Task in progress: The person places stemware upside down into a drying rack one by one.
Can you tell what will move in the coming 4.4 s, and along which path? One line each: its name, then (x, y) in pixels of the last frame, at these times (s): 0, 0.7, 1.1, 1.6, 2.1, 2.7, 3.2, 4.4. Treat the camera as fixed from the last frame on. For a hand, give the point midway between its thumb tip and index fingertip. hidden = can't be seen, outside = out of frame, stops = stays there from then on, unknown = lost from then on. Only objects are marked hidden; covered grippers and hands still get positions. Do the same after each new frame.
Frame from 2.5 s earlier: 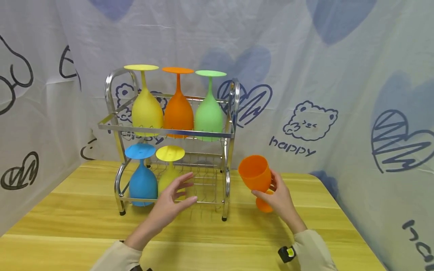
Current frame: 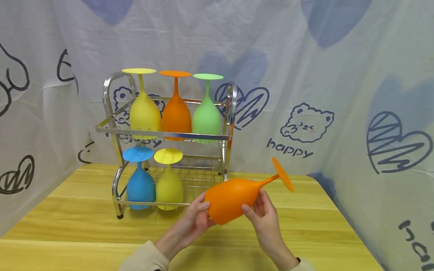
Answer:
orange plastic goblet: (239, 196) (239, 195) (233, 193) (217, 183) (209, 179) (202, 177) (200, 180) (201, 184)
left hand: (215, 193) (195, 191) (144, 190) (118, 175) (120, 173) stops
right hand: (242, 189) (241, 189) (230, 191) (216, 182) (207, 175) (201, 172) (201, 173) (205, 178)

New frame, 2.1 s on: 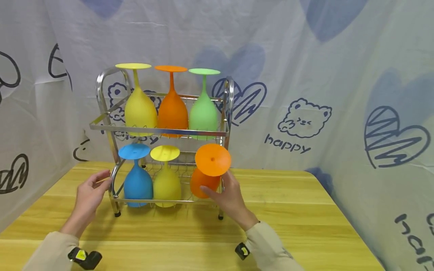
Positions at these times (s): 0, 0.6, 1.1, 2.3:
orange plastic goblet: (207, 176) (199, 174) (198, 177) (198, 182)

